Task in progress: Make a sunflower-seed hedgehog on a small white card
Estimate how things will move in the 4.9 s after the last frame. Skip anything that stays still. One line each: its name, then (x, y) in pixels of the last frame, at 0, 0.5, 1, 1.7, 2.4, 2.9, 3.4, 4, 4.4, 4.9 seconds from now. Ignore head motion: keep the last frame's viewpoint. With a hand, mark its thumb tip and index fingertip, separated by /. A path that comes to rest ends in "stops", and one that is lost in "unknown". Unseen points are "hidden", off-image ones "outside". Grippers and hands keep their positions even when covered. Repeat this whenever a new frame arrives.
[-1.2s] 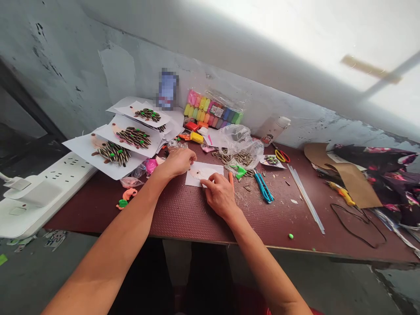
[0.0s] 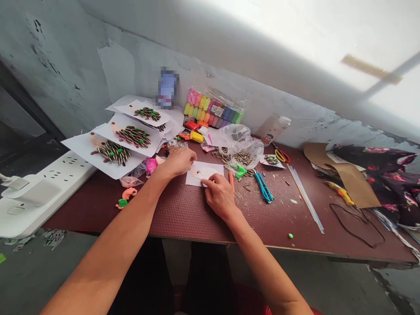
left hand: (188, 161)/(194, 162) (185, 164)/(194, 164) (185, 164)/(195, 163) (186, 163)/(195, 163) (187, 163)/(194, 163) (187, 162)/(194, 163) (188, 162)/(195, 164) (188, 173)/(196, 165) stops
right hand: (209, 186)/(199, 183) (209, 185)/(200, 181) (211, 185)/(201, 184) (204, 187)/(199, 185) (219, 182)/(213, 184) (219, 183)/(211, 183) (216, 187)/(210, 187) stops

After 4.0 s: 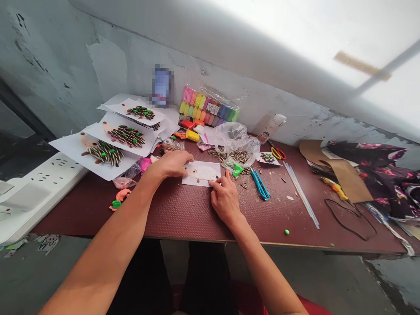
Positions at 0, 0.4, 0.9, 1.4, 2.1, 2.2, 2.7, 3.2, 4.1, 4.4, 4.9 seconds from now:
right hand: (215, 189)/(207, 185) (216, 188)/(207, 183) (214, 188)/(207, 185) (215, 188)/(208, 183) (218, 189)/(209, 182) (219, 189)/(210, 181) (219, 189)/(210, 182) (217, 189)/(208, 182) (204, 191)/(197, 181) (202, 191)/(195, 181) (207, 189)/(199, 178)

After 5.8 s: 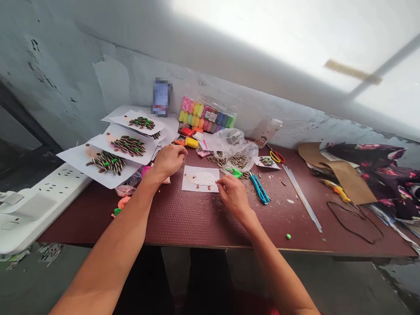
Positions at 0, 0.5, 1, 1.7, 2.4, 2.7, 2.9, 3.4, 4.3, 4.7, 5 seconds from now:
left hand: (181, 155)/(187, 155) (180, 157)/(187, 158) (180, 154)/(186, 156) (176, 160)/(182, 152) (186, 163)/(192, 166) (186, 165)/(189, 167) stops
right hand: (218, 183)/(215, 186) (218, 163)/(214, 164) (218, 167)/(212, 165) (221, 166)/(217, 168) (216, 159)/(214, 161) (208, 158)/(208, 158) (207, 155)/(206, 157) (211, 156)/(208, 156) (200, 171)/(196, 172) stops

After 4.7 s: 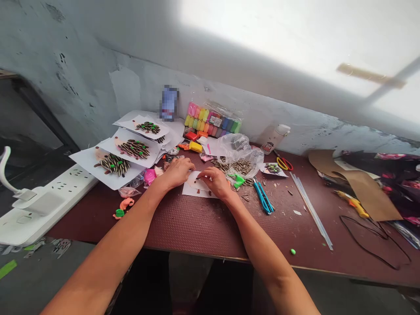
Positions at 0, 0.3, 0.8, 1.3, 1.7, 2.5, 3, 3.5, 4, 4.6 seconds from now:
striped sunflower seed: (197, 178) (196, 177) (196, 178) (214, 169) (217, 168) (205, 172) (198, 178) stops
right hand: (201, 176)/(196, 178) (201, 176)/(195, 178) (200, 177)/(195, 179) (215, 169)/(209, 170) (218, 170)/(214, 170) (208, 173)/(204, 173) (201, 177)/(197, 179) (201, 177)/(196, 179) (200, 177)/(195, 178) (223, 169)/(220, 170)

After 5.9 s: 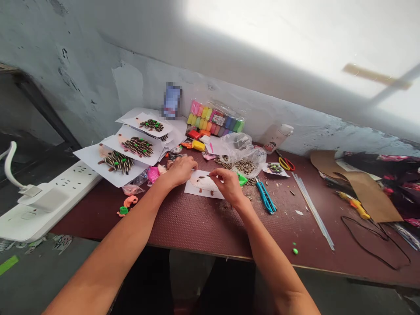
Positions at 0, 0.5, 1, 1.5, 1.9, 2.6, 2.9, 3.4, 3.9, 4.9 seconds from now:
right hand: (212, 175)/(207, 177) (204, 177)/(200, 179) (204, 178)/(200, 180) (205, 178)/(200, 181) (204, 178)/(200, 181) (206, 175)/(201, 174) (203, 179)/(204, 180) (204, 178)/(203, 181) (205, 177)/(204, 181) (209, 175)/(208, 177)

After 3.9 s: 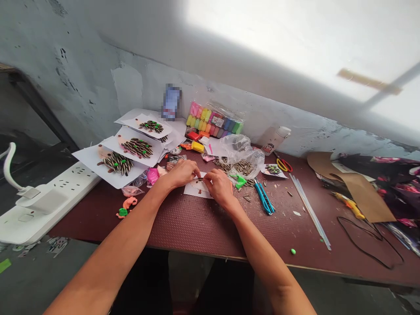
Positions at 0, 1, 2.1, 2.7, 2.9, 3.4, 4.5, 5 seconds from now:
striped sunflower seed: hidden hidden hidden (212, 171) (207, 179) (202, 181) stops
right hand: (204, 178)/(203, 182) (208, 176)/(207, 179) (220, 164)/(219, 164) (213, 172)/(211, 172) (209, 179)/(207, 179) (205, 181)/(202, 182) stops

